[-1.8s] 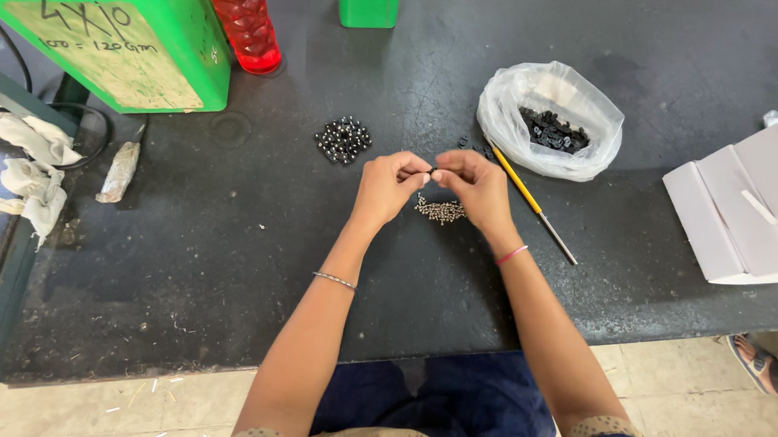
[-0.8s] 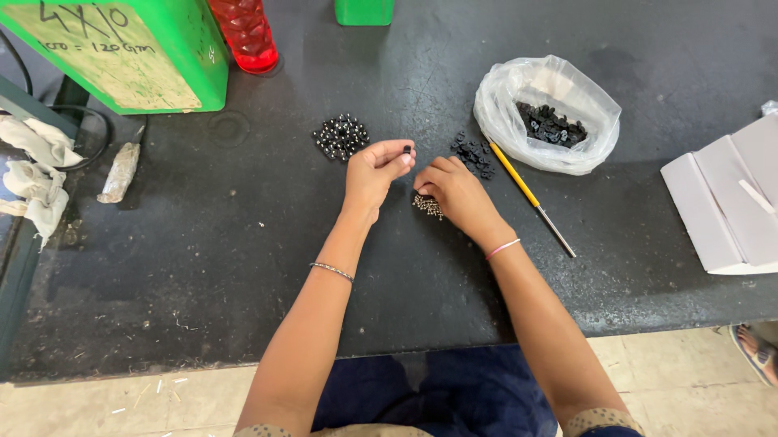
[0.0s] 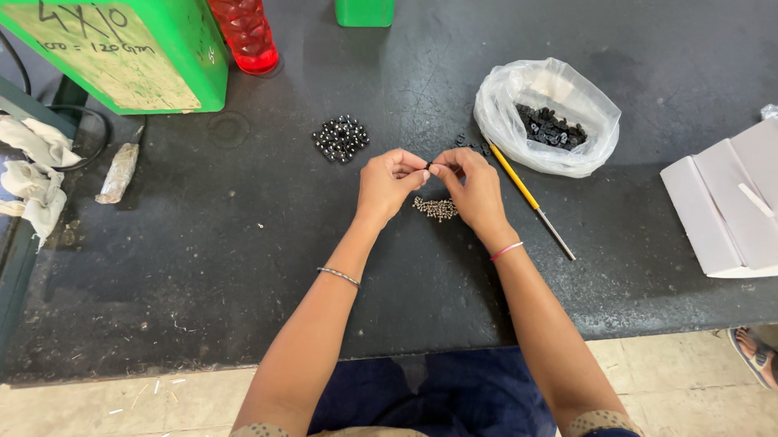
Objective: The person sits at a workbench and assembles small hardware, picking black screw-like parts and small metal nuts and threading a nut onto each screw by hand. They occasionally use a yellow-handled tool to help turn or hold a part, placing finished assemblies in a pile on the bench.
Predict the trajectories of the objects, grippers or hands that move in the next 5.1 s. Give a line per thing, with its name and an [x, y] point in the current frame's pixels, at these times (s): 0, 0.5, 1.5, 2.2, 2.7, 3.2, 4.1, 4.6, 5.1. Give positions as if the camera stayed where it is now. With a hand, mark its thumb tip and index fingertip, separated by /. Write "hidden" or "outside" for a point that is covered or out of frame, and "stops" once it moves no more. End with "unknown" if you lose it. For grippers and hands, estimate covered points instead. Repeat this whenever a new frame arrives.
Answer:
small black plastic part: [429, 165] [413, 148] hidden hidden hidden hidden hidden hidden hidden
small black plastic part: hidden hidden hidden [390, 142] [406, 165] [442, 179] [433, 162] [437, 165] [414, 147]
left hand: [426, 174]/[423, 168] [413, 157]/[411, 151] [397, 150]/[395, 137] [389, 148]/[386, 134] [404, 170]/[403, 157] [435, 184]/[439, 174] [427, 166]/[428, 157] [434, 172]/[435, 159] [414, 154]/[412, 146]
right hand: [434, 169]/[442, 165] [416, 149]/[416, 144] [460, 149]/[458, 143] [402, 226]/[399, 205] [437, 185]/[437, 180] [462, 163]/[457, 146] [440, 170]/[442, 162] [446, 168]/[446, 159] [450, 189]/[445, 175]

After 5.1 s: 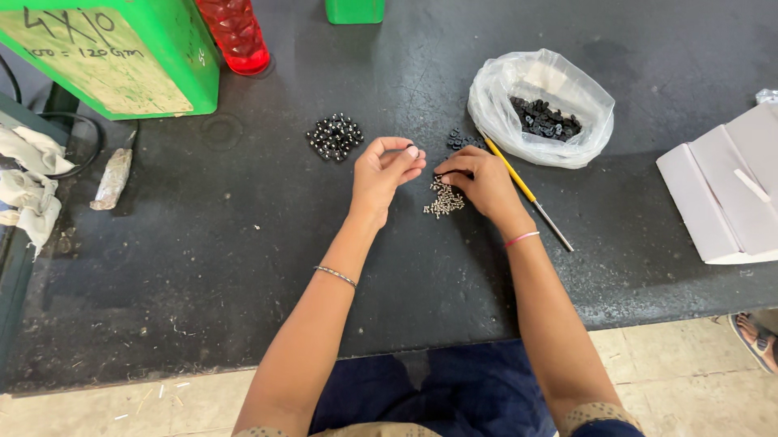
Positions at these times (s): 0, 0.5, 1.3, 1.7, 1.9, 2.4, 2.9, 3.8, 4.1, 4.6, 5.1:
small black plastic part: [412, 146] [424, 158] [433, 165] [360, 132] hidden hidden hidden hidden hidden hidden hidden
left hand: [412, 152]/[410, 146] [421, 166]/[419, 158] [430, 173]/[430, 167] [356, 137]/[353, 129] [333, 134]/[327, 121] [417, 162]/[414, 149] [421, 169]/[418, 158] [411, 167]/[412, 159] [413, 167]/[414, 160] [421, 169]/[420, 162] [426, 170]/[426, 163]
right hand: [444, 181]/[439, 169] [439, 165]/[443, 158] [441, 167]/[440, 161] [484, 142]/[480, 133] [469, 154]/[467, 145] [450, 168]/[453, 160] [446, 172]/[438, 162] [441, 182]/[440, 174] [442, 180]/[443, 176] [435, 172]/[438, 166] [436, 169]/[438, 157]

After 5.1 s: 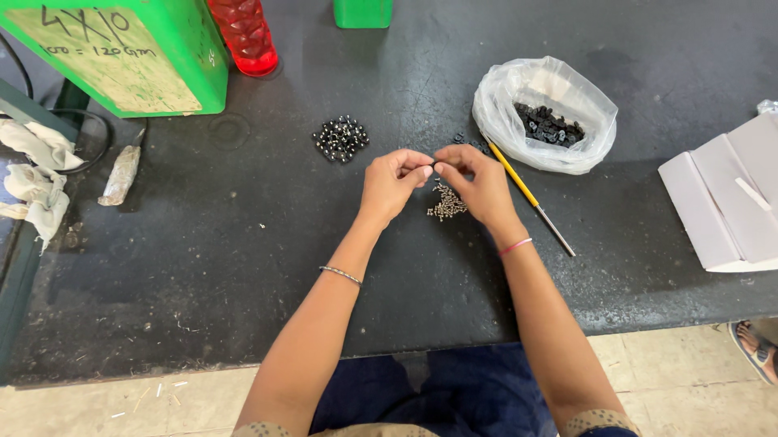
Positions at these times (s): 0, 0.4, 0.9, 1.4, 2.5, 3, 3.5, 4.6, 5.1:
small black plastic part: [434, 164] [429, 158] [418, 151] [432, 164] [437, 167] [337, 133] hidden hidden hidden
left hand: [429, 169]/[429, 163] [425, 164]/[425, 157] [418, 160]/[418, 149] [430, 171]/[426, 165] [436, 175]/[434, 171] [334, 134]/[331, 128] [346, 136]/[342, 133] [407, 157]/[403, 152] [413, 163]/[411, 155]
right hand: [439, 168]/[441, 157] [446, 175]/[445, 165] [441, 183]/[440, 176] [439, 168]/[443, 162] [446, 171]/[445, 164] [482, 151]/[481, 143] [467, 169]/[473, 161] [436, 199]/[434, 187] [437, 193]/[436, 187]

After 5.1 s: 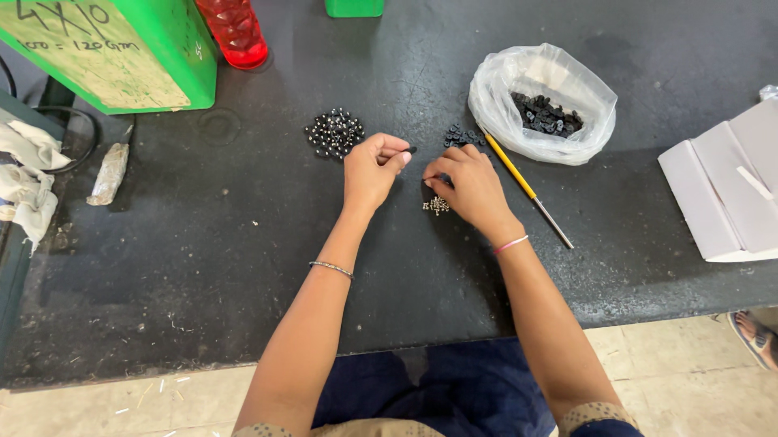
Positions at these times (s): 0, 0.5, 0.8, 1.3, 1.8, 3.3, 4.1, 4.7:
small black plastic part: [412, 149] [414, 151] [416, 154] [422, 155] [427, 158] [436, 154] [403, 134] [405, 133]
left hand: [407, 155]/[405, 147] [408, 158]/[407, 150] [410, 159]/[408, 151] [418, 162]/[417, 155] [424, 163]/[423, 157] [431, 161]/[430, 153] [402, 140]/[409, 128] [406, 141]/[413, 132]
right hand: [432, 185]/[430, 179] [447, 181]/[442, 171] [440, 185]/[439, 176] [447, 159]/[442, 150] [436, 163]/[436, 156] [441, 160]/[442, 148] [431, 175]/[427, 165] [431, 174]/[427, 167]

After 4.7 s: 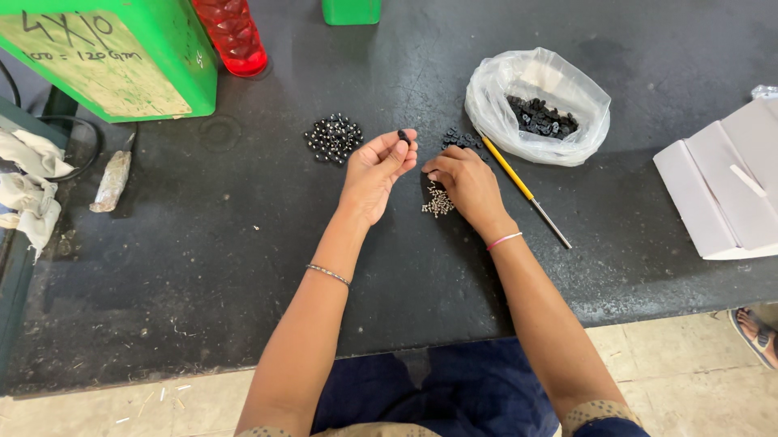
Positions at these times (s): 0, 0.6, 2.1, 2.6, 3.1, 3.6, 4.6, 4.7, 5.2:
small black plastic part: [404, 136] [407, 142] [425, 156] [429, 159] [434, 161] [411, 141] [417, 147] [418, 147] [429, 151]
left hand: [405, 144]/[412, 135] [402, 141]/[412, 135] [423, 164]/[421, 158] [425, 165]/[421, 158] [428, 167]/[428, 161] [406, 143]/[402, 141] [414, 155]/[414, 143] [415, 155]/[415, 144] [425, 158]/[423, 152]
right hand: [431, 177]/[427, 170] [437, 168]/[437, 163] [438, 161]/[436, 152] [436, 163]/[436, 155] [440, 165]/[438, 156] [431, 173]/[427, 163] [441, 155]/[435, 148] stops

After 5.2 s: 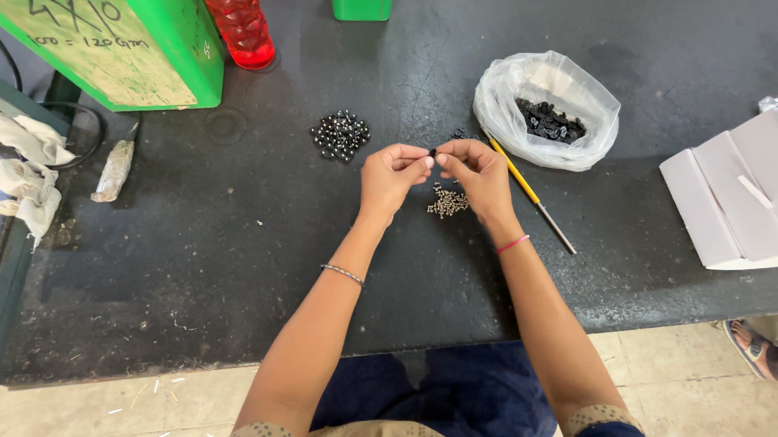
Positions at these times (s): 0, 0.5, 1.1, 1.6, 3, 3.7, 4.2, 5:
yellow-handled screwdriver: [532, 195] [532, 195] [532, 195] [532, 195] [493, 160] [498, 161] [500, 163] [486, 176]
small black plastic part: [433, 153] [436, 157] [438, 158] [440, 161] [392, 140] [402, 147] [404, 156] [404, 155]
left hand: [429, 160]/[427, 153] [431, 165]/[430, 158] [431, 163]/[430, 158] [434, 168]/[432, 163] [389, 144]/[394, 134] [398, 152]/[402, 143] [403, 161]/[406, 152] [405, 159]/[407, 149]
right hand: [441, 158]/[440, 151] [442, 164]/[445, 148] [443, 166]/[439, 150] [444, 165]/[444, 155] [452, 159]/[456, 145] [451, 161]/[453, 150] [457, 164]/[450, 157] [449, 172]/[458, 163]

